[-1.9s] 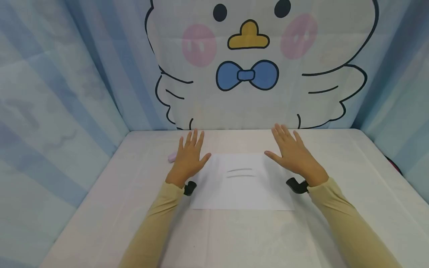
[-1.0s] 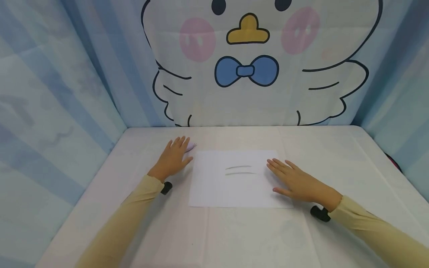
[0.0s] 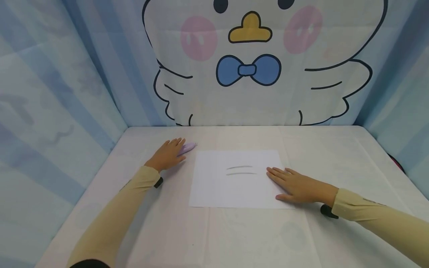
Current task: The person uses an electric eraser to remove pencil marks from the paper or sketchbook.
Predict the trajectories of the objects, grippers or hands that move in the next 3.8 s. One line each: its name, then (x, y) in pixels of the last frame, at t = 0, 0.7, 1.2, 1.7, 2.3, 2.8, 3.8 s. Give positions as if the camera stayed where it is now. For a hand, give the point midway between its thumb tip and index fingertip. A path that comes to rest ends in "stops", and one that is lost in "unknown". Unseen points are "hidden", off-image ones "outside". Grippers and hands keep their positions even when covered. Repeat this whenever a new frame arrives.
lilac electric eraser: (186, 149) (185, 148) (188, 148) (190, 147) (199, 151) (210, 158) (213, 159)
left hand: (187, 148) (184, 149) (187, 149) (187, 149) (198, 152) (209, 158) (214, 162)

